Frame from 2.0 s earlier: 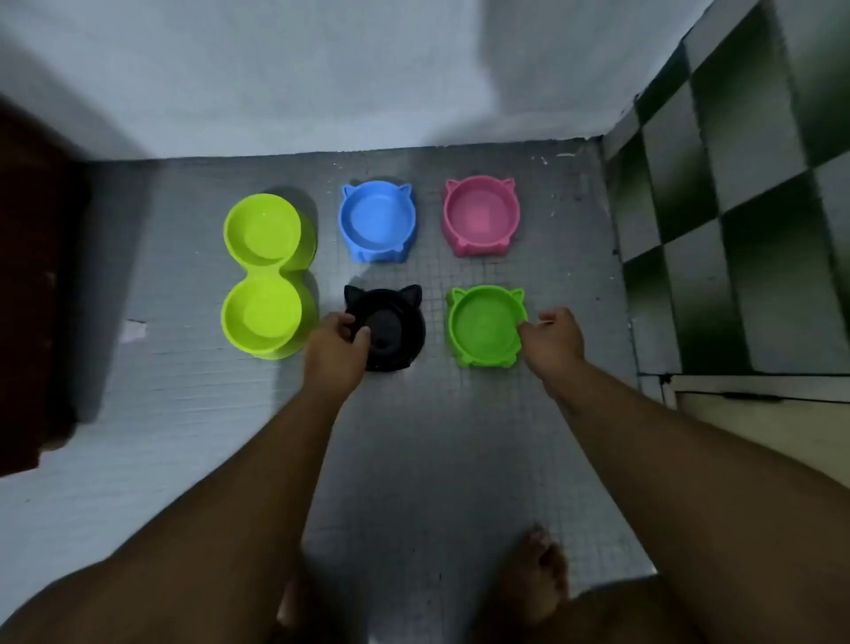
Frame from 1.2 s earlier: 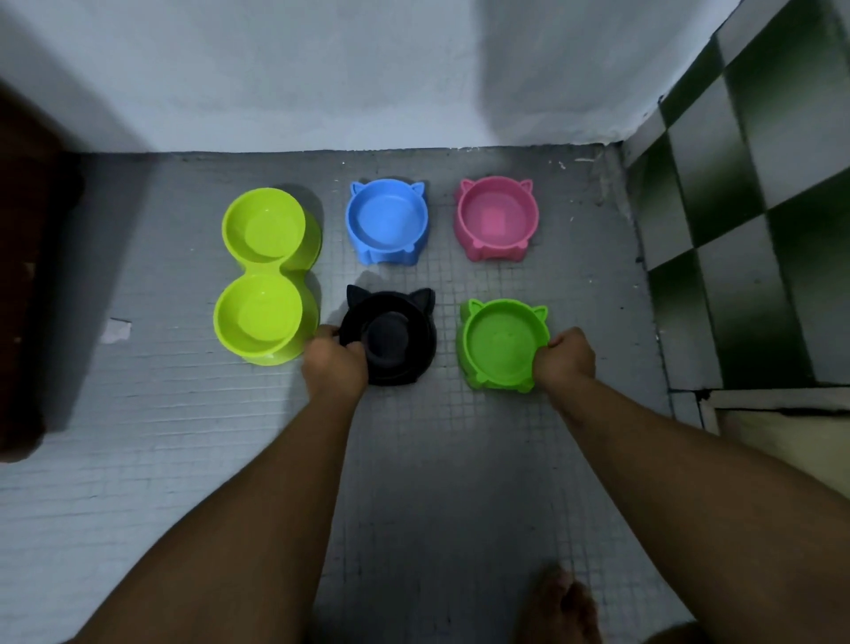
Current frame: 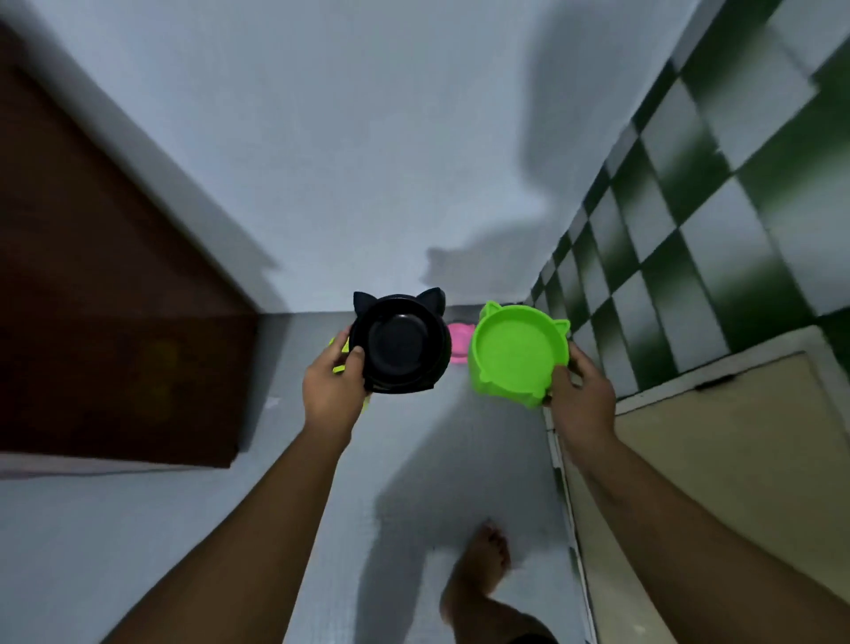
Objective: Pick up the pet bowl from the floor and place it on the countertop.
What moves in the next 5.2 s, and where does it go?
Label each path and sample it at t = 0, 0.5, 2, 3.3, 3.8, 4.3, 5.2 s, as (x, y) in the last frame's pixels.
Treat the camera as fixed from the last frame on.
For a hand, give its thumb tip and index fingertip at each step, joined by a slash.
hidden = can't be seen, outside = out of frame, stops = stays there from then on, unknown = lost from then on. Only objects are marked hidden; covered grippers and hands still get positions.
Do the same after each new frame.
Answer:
black cat-ear pet bowl: (400, 343) (406, 540) hidden hidden hidden hidden hidden
green cat-ear pet bowl: (518, 352) outside hidden hidden hidden hidden hidden
left hand: (359, 349)/(355, 324) (324, 530)/(328, 463) unknown
right hand: (558, 369)/(559, 343) outside unknown

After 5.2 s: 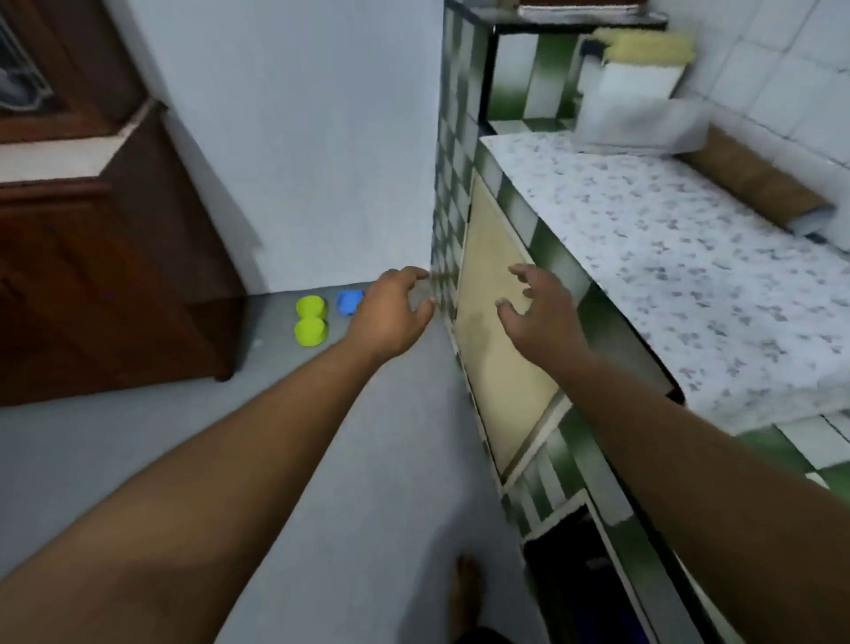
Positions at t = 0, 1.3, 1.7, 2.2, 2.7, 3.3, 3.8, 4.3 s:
blue cat-ear pet bowl: (351, 303) (351, 303) (351, 303) (351, 303) (347, 303) (344, 293) (334, 238) (333, 219)
pink cat-ear pet bowl: hidden (381, 295) (381, 295) (381, 295) (381, 297) (381, 286) (377, 235) (408, 212)
left hand: (429, 304)/(424, 280) (335, 257)/(330, 256) (343, 287)/(340, 290) (340, 302)/(329, 299) (337, 304)/(331, 300) (333, 293)/(328, 291) (320, 238)/(315, 234) (313, 219)/(305, 219)
right hand: (499, 301)/(512, 270) (377, 237)/(382, 235) (389, 280)/(392, 279) (385, 296)/(390, 292) (394, 297)/(392, 292) (391, 289)/(395, 281) (390, 237)/(396, 229) (425, 217)/(431, 203)

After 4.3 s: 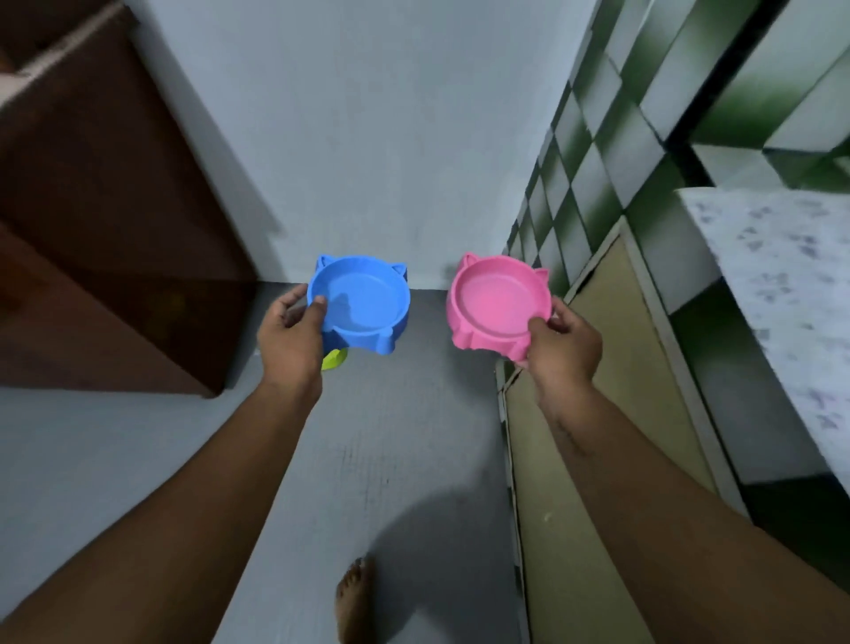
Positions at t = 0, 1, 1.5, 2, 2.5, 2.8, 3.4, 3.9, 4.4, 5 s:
blue cat-ear pet bowl: (359, 301) outside hidden hidden hidden hidden hidden hidden hidden hidden
left hand: (322, 299)/(310, 290) outside unknown

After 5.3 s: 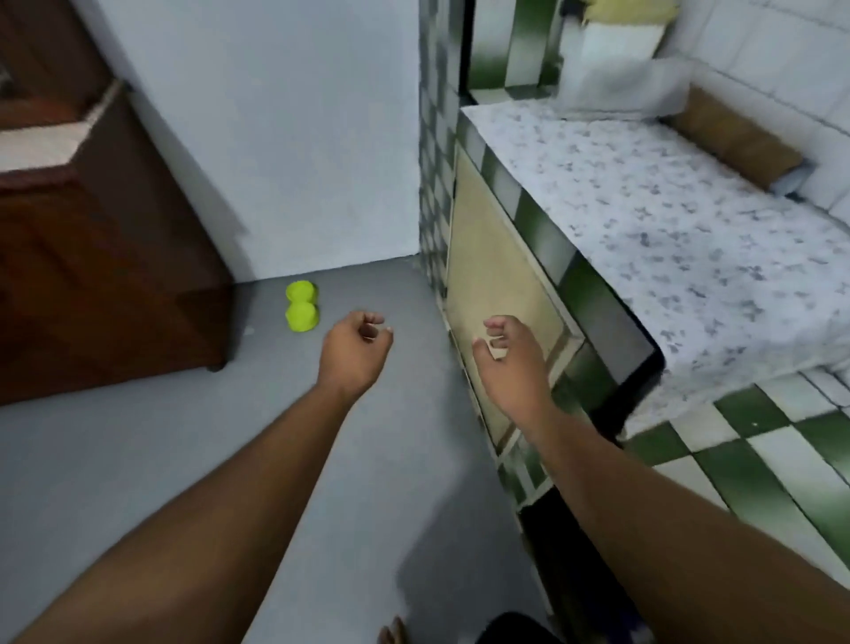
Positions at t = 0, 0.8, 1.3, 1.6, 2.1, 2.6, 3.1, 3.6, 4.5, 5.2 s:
lime double pet bowl: (301, 305) (301, 305) (301, 305) (301, 305) (301, 305) (296, 297) (284, 257) (281, 199) (390, 259) (697, 528)
left hand: (388, 332)/(384, 327) (267, 250)/(263, 252) (269, 267)/(269, 273) (284, 306)/(284, 309) (294, 319)/(287, 324) (282, 315)/(278, 315) (247, 264)/(246, 265) (224, 197)/(224, 196) (323, 231)/(326, 229) (606, 418)/(607, 404)
right hand: (476, 336)/(484, 325) (320, 219)/(324, 216) (297, 249)/(298, 245) (297, 273)/(302, 274) (291, 280)/(298, 273) (301, 270)/(307, 276) (309, 235)/(310, 236) (323, 180)/(328, 181) (457, 242)/(456, 265) outside

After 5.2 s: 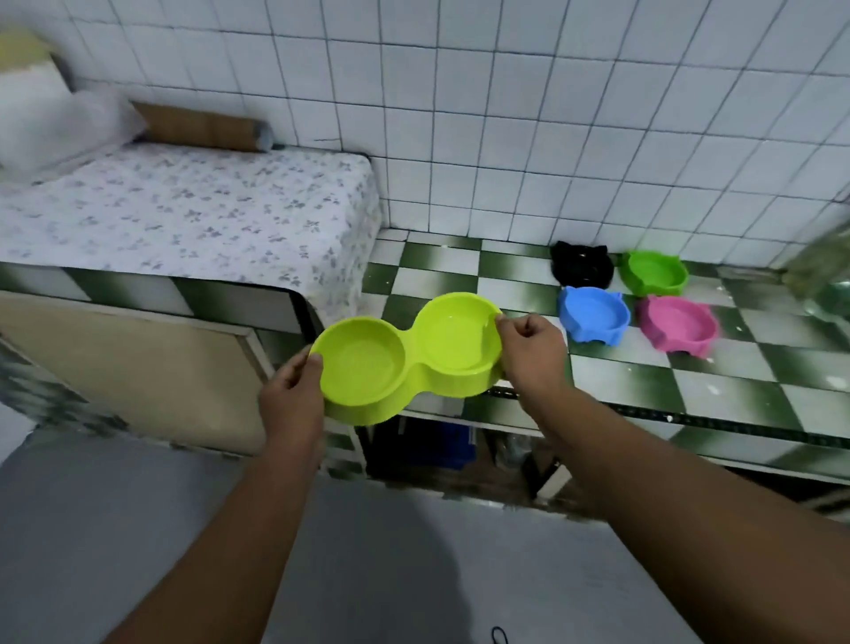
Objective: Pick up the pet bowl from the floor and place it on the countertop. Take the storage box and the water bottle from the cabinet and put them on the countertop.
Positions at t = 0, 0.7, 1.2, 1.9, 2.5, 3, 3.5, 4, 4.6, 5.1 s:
lime double pet bowl: (409, 355) (517, 301) (523, 278) (524, 287) stops
left hand: (315, 354)/(310, 346) (465, 321)/(459, 319) (515, 316)/(497, 304) (539, 313)/(517, 310) (528, 263)/(511, 251) (555, 287)/(551, 281) (573, 378)/(568, 371) (560, 397)/(557, 390) (465, 458)/(467, 459) (411, 424)/(406, 422)
right hand: (503, 313)/(507, 337) (580, 263)/(572, 266) (556, 238)/(543, 226) (545, 261)/(539, 241) (573, 255)/(574, 239) (614, 283)/(618, 268) (646, 372)/(642, 348) (635, 400)/(632, 378) (514, 485)/(513, 478) (475, 437)/(479, 430)

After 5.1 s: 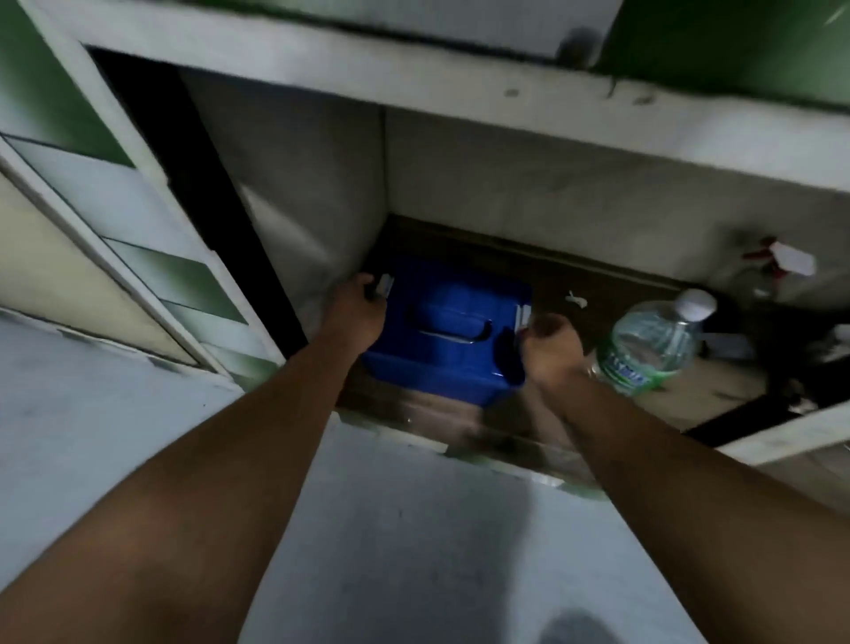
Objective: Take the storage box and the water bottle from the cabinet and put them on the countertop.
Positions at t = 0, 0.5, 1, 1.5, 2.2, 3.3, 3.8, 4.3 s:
blue storage box with handle: (448, 329) (447, 336) (526, 508) hidden hidden hidden hidden hidden
left hand: (383, 292)/(376, 292) (372, 314)/(375, 307) (312, 400)/(320, 371) unknown
right hand: (523, 334)/(532, 323) (518, 357)/(516, 348) outside/(775, 589) unknown

